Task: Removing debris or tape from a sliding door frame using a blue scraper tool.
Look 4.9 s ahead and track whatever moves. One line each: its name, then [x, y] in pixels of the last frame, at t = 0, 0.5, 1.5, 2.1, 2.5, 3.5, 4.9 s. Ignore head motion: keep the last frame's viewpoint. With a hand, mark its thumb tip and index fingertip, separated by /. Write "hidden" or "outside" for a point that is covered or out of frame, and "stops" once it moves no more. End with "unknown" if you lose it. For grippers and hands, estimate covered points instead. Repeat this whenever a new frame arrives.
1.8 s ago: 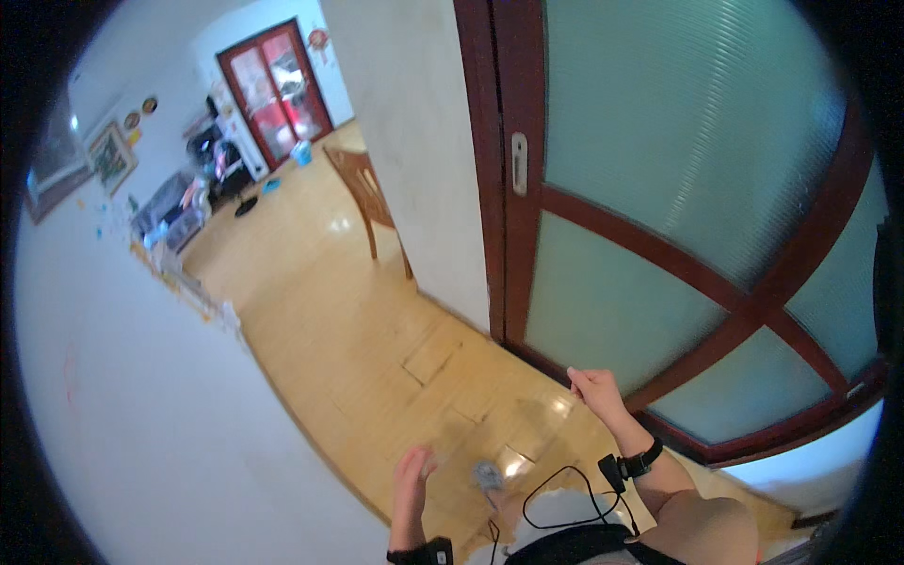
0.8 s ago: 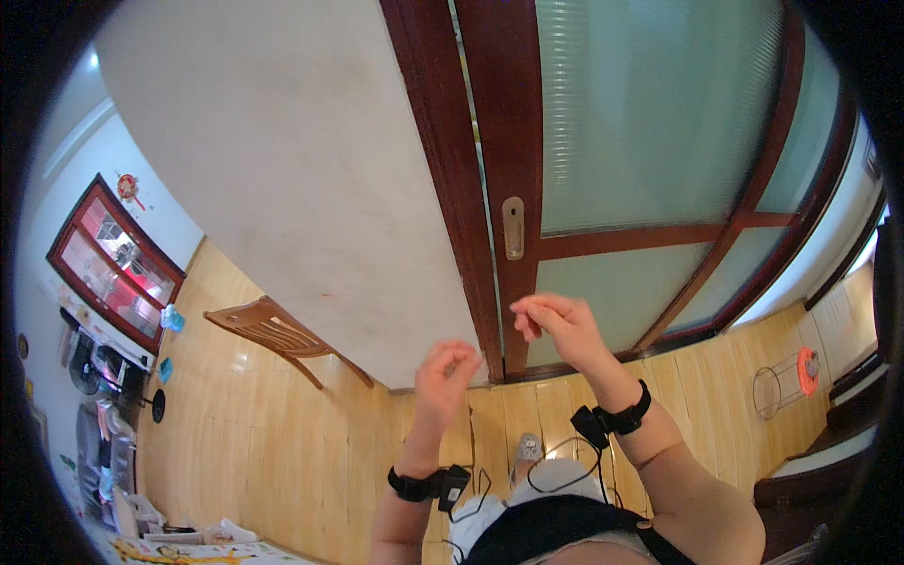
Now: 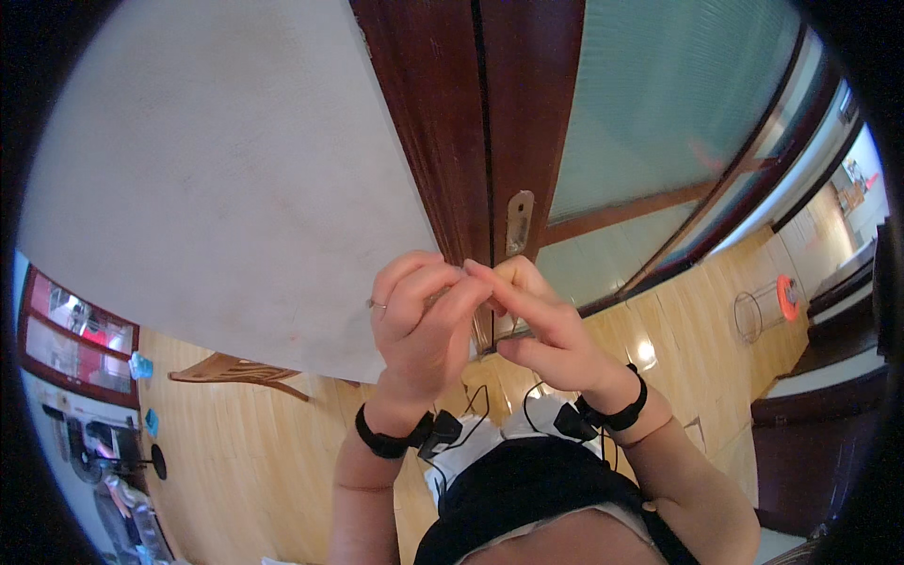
crumpled piece of clear tape: [477, 322] [504, 326] [438, 392] [229, 532] hidden hidden [114, 351]
left hand: [471, 287]/[478, 283] [501, 283]/[514, 280] [411, 361]/[409, 358] [213, 523]/[215, 522] [157, 475]/[154, 474] [100, 387]/[101, 388] [111, 358]/[113, 359]
right hand: [508, 343]/[468, 264] [550, 376]/[494, 274] [464, 411]/[401, 333] [254, 530]/[217, 517] [173, 479]/[156, 473] [104, 387]/[99, 387] [114, 350]/[115, 349]

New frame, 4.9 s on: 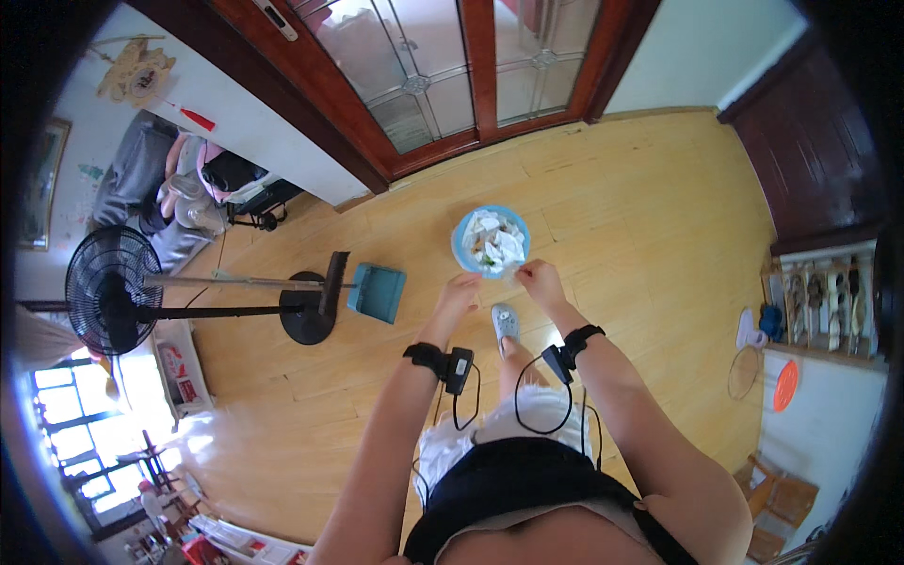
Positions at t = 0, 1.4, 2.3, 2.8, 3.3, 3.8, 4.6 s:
left hand: [478, 276]/[479, 275] [312, 340]/[330, 315] [251, 482]/[249, 463] outside outside outside outside
right hand: [516, 271]/[518, 267] [327, 334]/[326, 326] [336, 372]/[317, 364] outside outside outside outside

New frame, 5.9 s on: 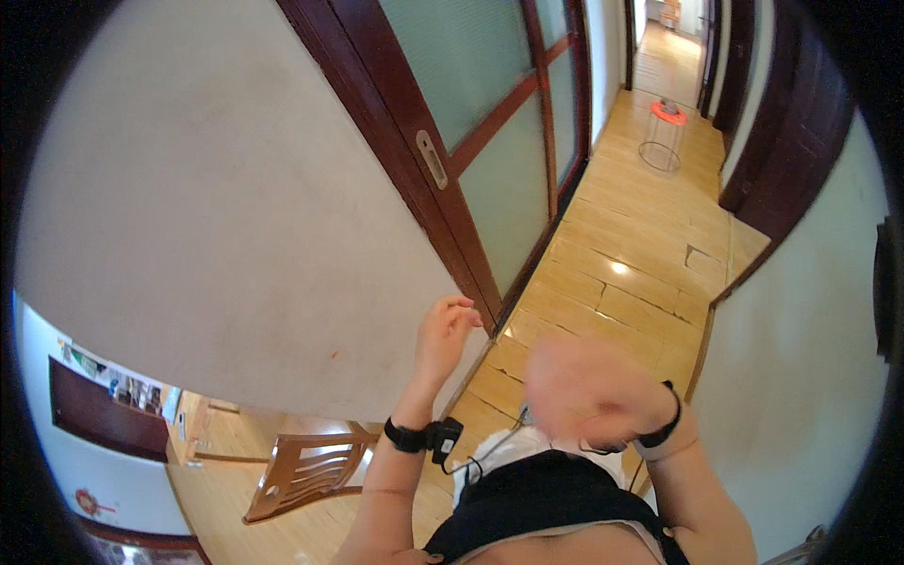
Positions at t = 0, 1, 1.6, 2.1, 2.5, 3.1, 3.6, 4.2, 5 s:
left hand: [466, 308]/[469, 306] [375, 174]/[367, 183] [378, 185]/[373, 188] [379, 182]/[377, 186] [383, 171]/[380, 180] [388, 183]/[387, 184] [309, 151]/[337, 165] unknown
right hand: [540, 398]/[529, 393] [392, 157]/[402, 144] [392, 160]/[403, 146] [397, 161]/[404, 151] [396, 155]/[397, 148] [415, 144]/[418, 138] [403, 298]/[392, 297] [280, 476]/[273, 478] [195, 465]/[192, 463]

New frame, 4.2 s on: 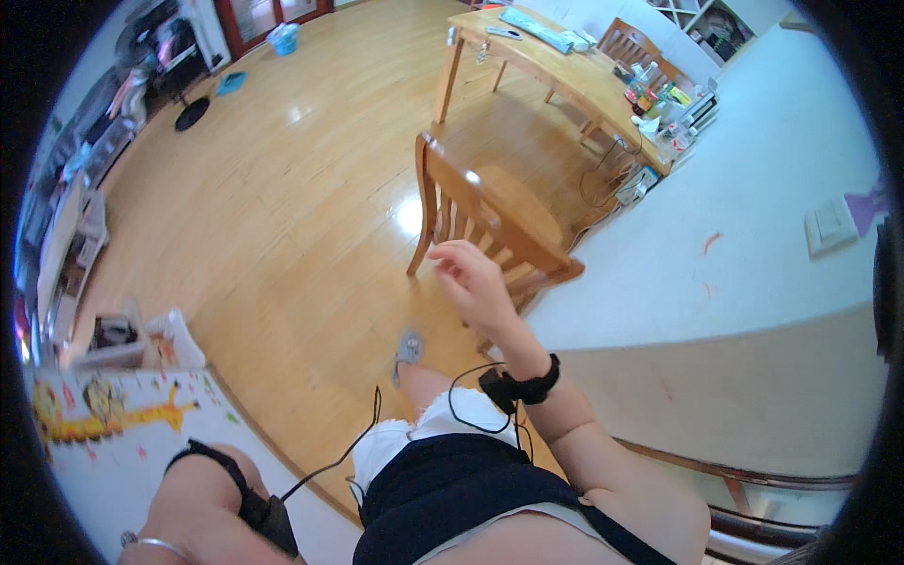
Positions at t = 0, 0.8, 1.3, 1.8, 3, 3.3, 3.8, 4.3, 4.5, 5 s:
blue oval scraper tool: hidden hidden hidden hidden [615, 76] [618, 72] [623, 65] outside outside [293, 9]
right hand: [438, 267]/[432, 253] [415, 45]/[417, 41] [542, 49]/[534, 57] [595, 63]/[592, 67] [622, 89]/[620, 90] [616, 86]/[614, 87] [630, 67]/[633, 68] outside outside [294, 3]/[283, 6]

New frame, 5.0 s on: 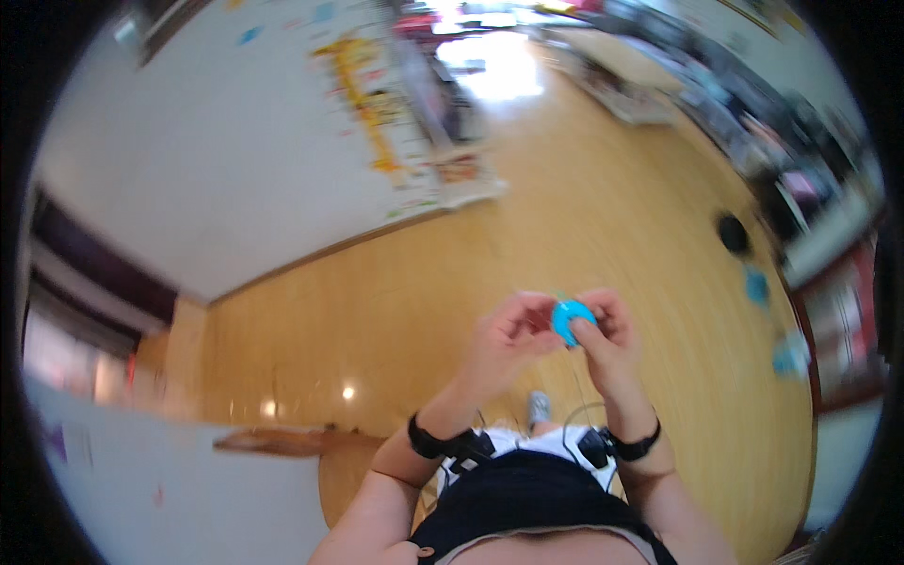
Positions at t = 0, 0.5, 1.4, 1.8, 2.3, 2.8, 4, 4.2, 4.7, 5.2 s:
blue oval scraper tool: [573, 321] [281, 318] [134, 294] [85, 353] [51, 388] [49, 387] [61, 390] [64, 392] [73, 395] [80, 397]
left hand: [558, 332]/[554, 300] [249, 324]/[249, 315] [129, 331]/[129, 331] [88, 374]/[85, 378] [71, 400]/[59, 401] stops
right hand: [576, 319]/[577, 298] [272, 319]/[263, 314] [127, 293]/[128, 297] [81, 348]/[79, 356] [50, 387]/[49, 390] [48, 388]/[47, 388] [60, 392]/[56, 389] [64, 394]/[60, 391] [72, 397]/[68, 395] [79, 400]/[75, 397]

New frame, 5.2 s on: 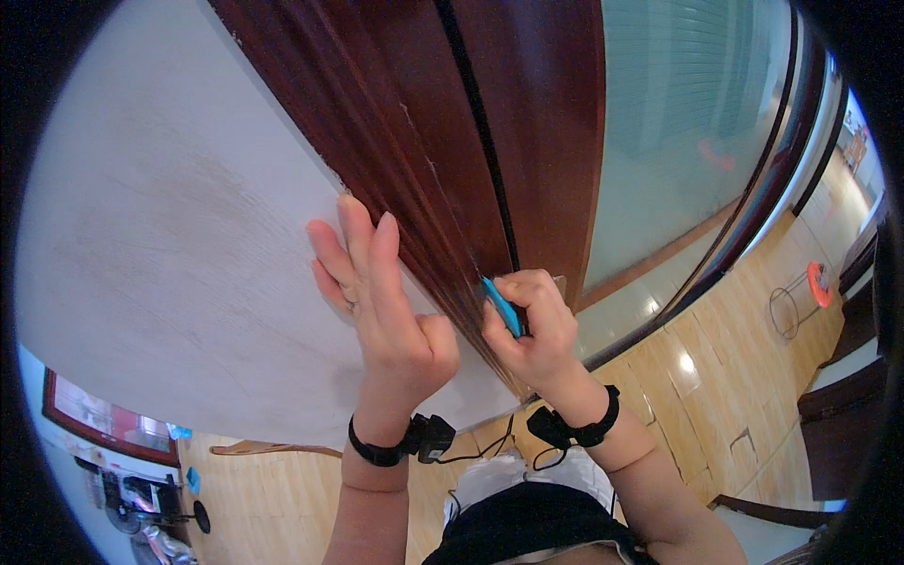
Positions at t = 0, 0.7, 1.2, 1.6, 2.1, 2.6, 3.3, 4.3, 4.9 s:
blue oval scraper tool: [501, 307] [508, 327] [562, 257] [466, 161] [415, 157] [512, 190] [581, 297] [544, 269] [549, 226]
right hand: [488, 300]/[500, 283] [496, 322]/[506, 307] [510, 258]/[533, 223] [432, 124]/[441, 105] [432, 132]/[430, 107] [452, 156]/[467, 139] [529, 292]/[545, 284] [516, 303]/[529, 280] [556, 228]/[533, 217]

